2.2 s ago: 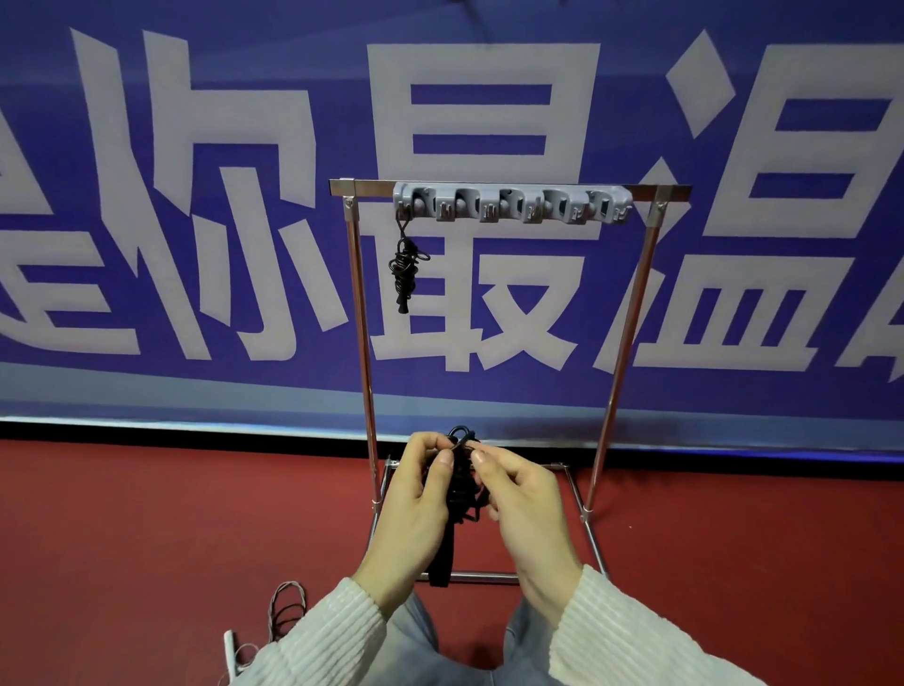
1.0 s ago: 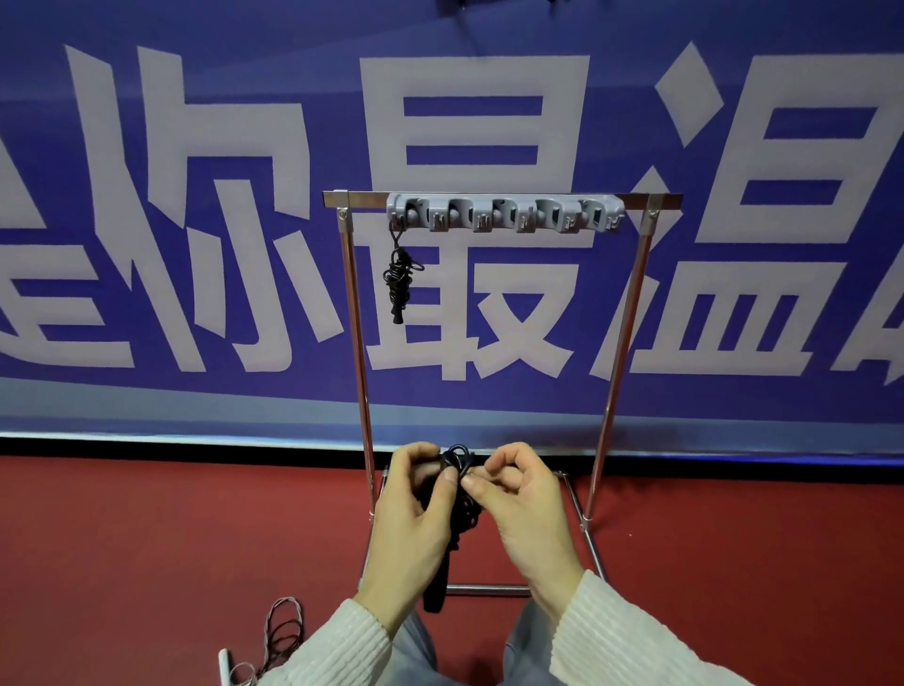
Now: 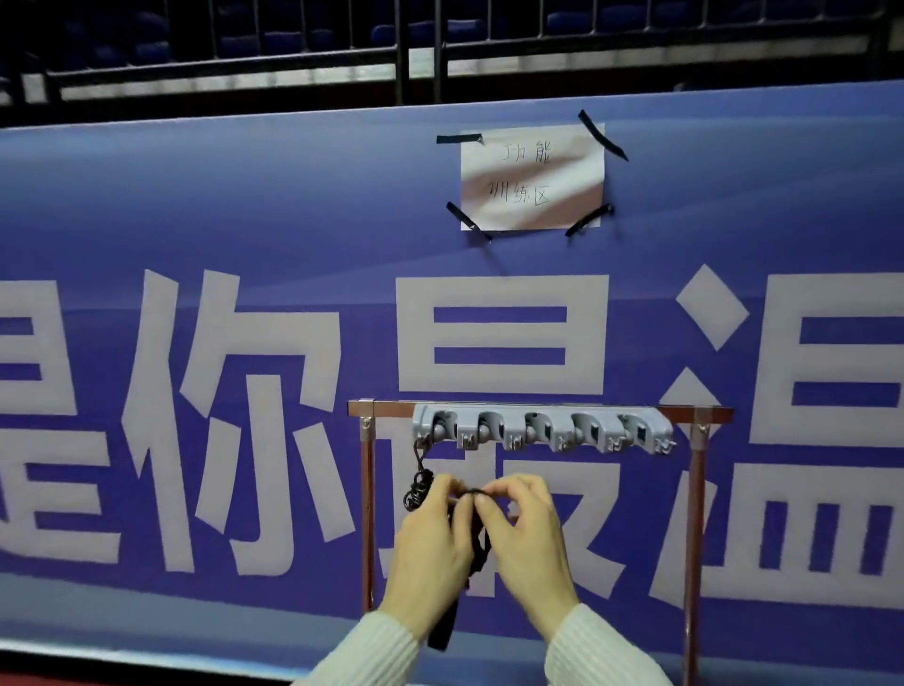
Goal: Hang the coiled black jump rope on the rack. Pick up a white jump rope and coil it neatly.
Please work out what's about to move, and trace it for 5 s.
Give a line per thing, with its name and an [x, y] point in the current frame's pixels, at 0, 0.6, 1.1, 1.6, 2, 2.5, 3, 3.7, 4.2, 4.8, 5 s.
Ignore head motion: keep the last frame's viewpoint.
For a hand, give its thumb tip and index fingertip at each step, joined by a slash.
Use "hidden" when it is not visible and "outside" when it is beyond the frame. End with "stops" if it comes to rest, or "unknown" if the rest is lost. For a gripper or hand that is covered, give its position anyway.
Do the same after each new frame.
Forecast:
coiled black jump rope: [470, 549] [467, 490] [463, 499] [466, 490] stops
left hand: [468, 494]/[474, 503] [466, 437]/[472, 443] [459, 444]/[466, 452] [441, 462]/[449, 464] [395, 553]/[405, 564] outside outside outside outside outside outside
right hand: [481, 496]/[477, 498] [478, 434]/[481, 434] [481, 442]/[478, 443] [483, 468]/[478, 466] [418, 557]/[414, 557] outside outside outside outside outside outside

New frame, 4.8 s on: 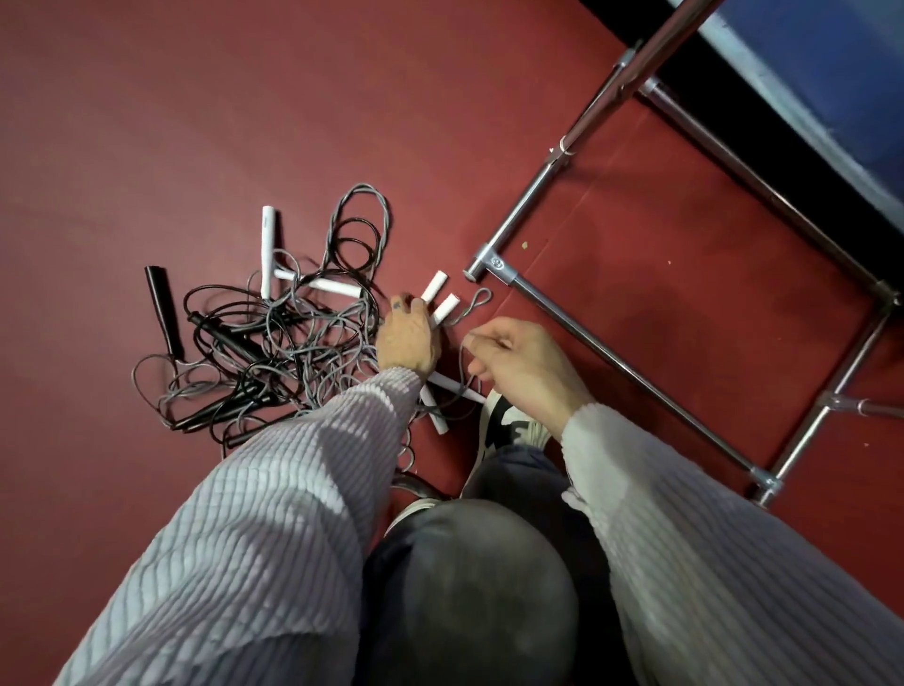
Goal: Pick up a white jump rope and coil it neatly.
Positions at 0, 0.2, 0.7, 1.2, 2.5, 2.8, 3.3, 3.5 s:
white-handled gray jump rope: [428, 306] [437, 324] [394, 202] hidden hidden hidden hidden hidden
left hand: [429, 328]/[417, 317] [421, 333]/[413, 316] [427, 162]/[388, 135] unknown
right hand: [469, 335]/[463, 348] [472, 333]/[465, 344] [386, 390]/[445, 237] unknown

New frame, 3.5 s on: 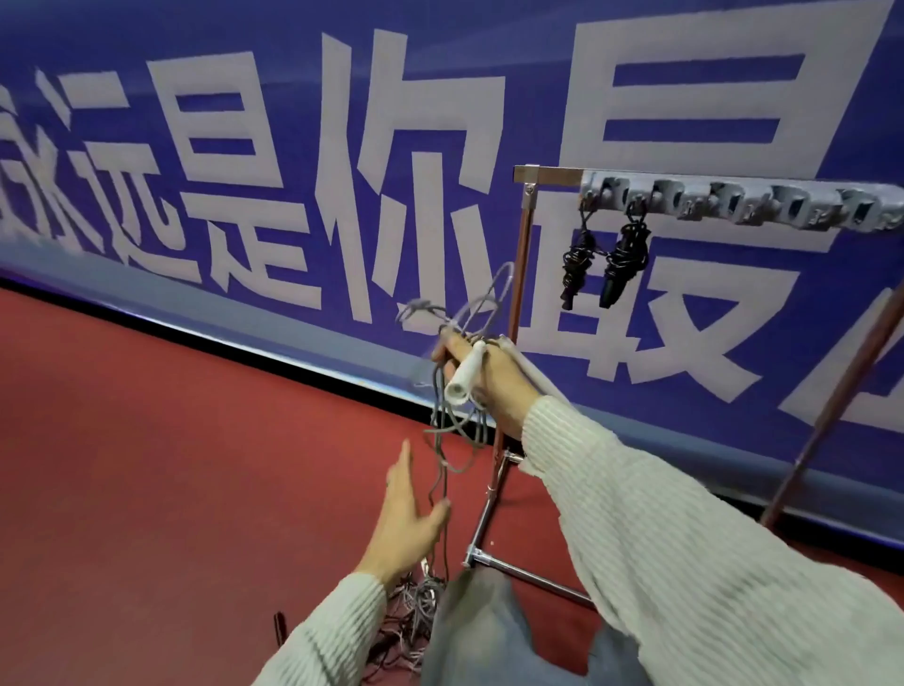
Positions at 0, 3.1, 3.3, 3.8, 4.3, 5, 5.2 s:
white-handled gray jump rope: [460, 361] hidden hidden hidden [501, 371] [465, 320] [511, 358]

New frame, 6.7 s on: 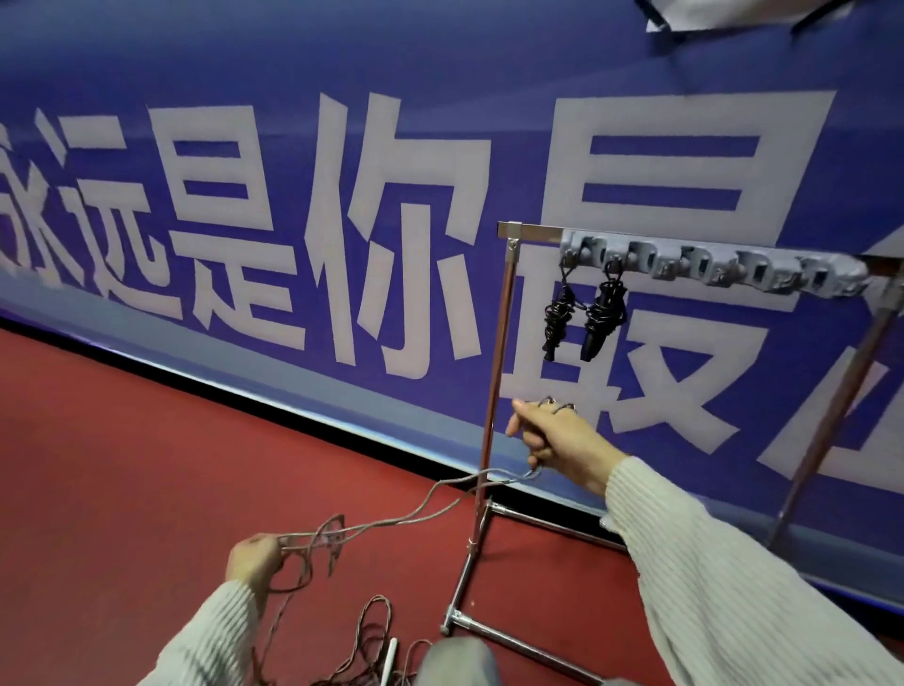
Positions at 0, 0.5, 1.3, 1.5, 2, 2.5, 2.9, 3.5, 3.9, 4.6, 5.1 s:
white-handled gray jump rope: [525, 455] [474, 473] [462, 446] [484, 385] [414, 486] [470, 348] [474, 442] [426, 458] [410, 509] [550, 339] [457, 526]
left hand: [290, 548]/[298, 552] [353, 438]/[377, 444] [403, 492]/[391, 431] [436, 557]/[439, 565] [408, 405]/[428, 434] [427, 576]/[433, 571] [359, 477]/[366, 486] [355, 473]/[370, 474] [385, 446]/[401, 437] outside [336, 527]/[341, 563]
right hand: [514, 399]/[509, 432] [436, 459]/[440, 463] [445, 410]/[436, 435] [470, 348]/[458, 370] [393, 517]/[401, 488] [471, 317]/[464, 335] [467, 441]/[465, 425] [397, 426]/[395, 436] [374, 480]/[370, 492] [536, 285]/[530, 295] [448, 503]/[450, 506]

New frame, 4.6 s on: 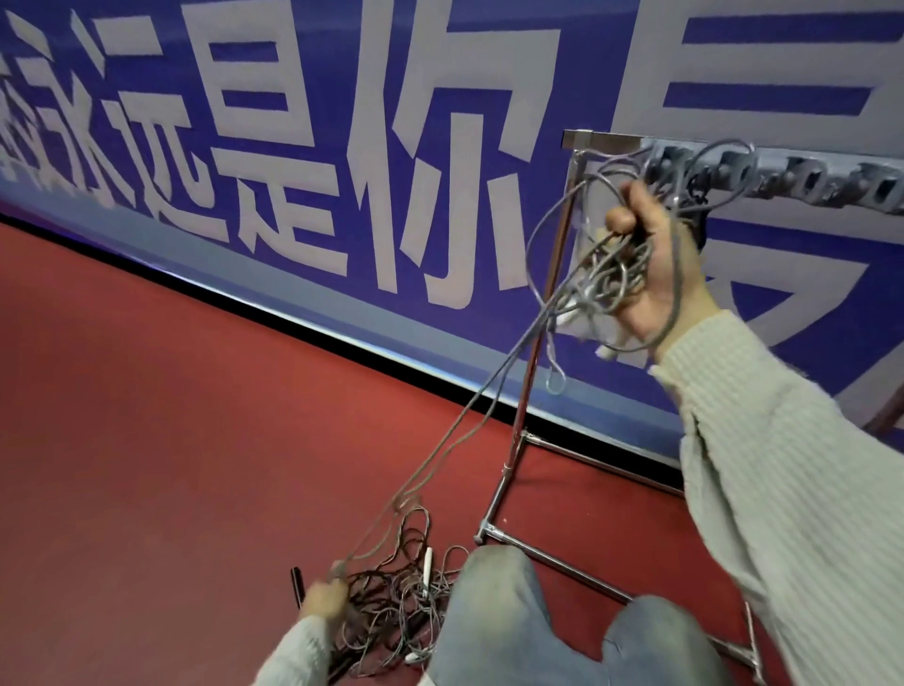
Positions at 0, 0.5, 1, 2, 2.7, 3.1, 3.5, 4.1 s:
white-handled gray jump rope: [621, 262] [508, 446] [471, 461] [500, 451] [499, 451] [575, 402] [547, 386] [580, 302]
white-handled gray jump rope: hidden hidden hidden hidden hidden [286, 482] [297, 487] [398, 608]
left hand: [358, 580]/[350, 582] [390, 438]/[395, 471] [436, 421]/[421, 440] [468, 450]/[468, 425] [440, 404]/[452, 402] [236, 467]/[244, 466] [264, 452]/[273, 467] [371, 543]/[392, 525]
right hand: [622, 191]/[616, 201] [500, 424]/[502, 427] [450, 463]/[447, 450] [474, 411]/[469, 425] [469, 429]/[475, 430] [585, 348]/[580, 386] [541, 314]/[568, 364] [559, 174]/[535, 224]

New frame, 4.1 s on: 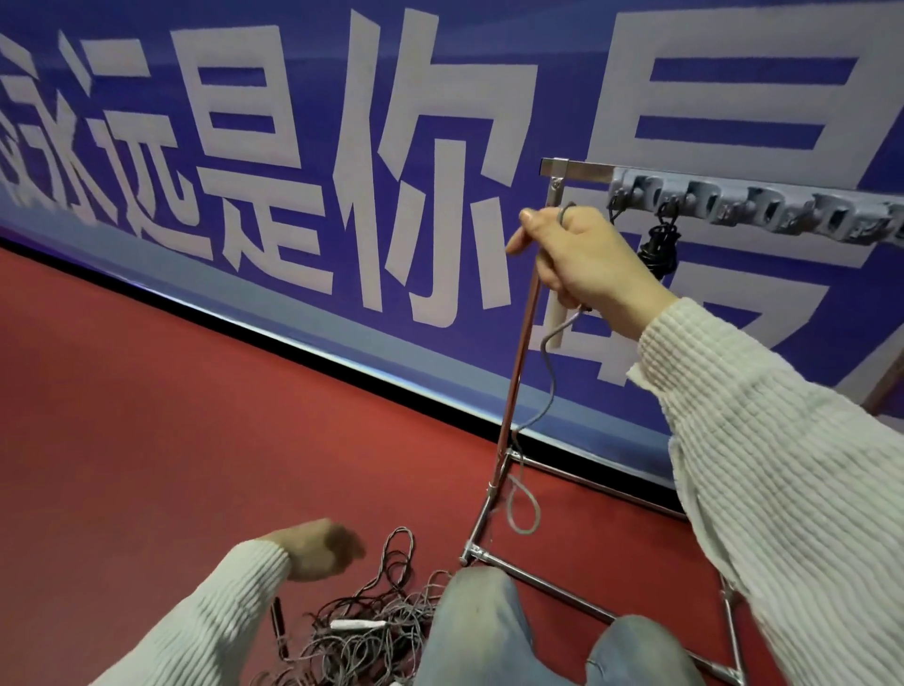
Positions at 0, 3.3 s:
white-handled gray jump rope: [554, 325] [511, 413]
left hand: [351, 567]/[373, 548] [427, 487]/[445, 468]
right hand: [531, 204]/[510, 251] [463, 341]/[463, 378]

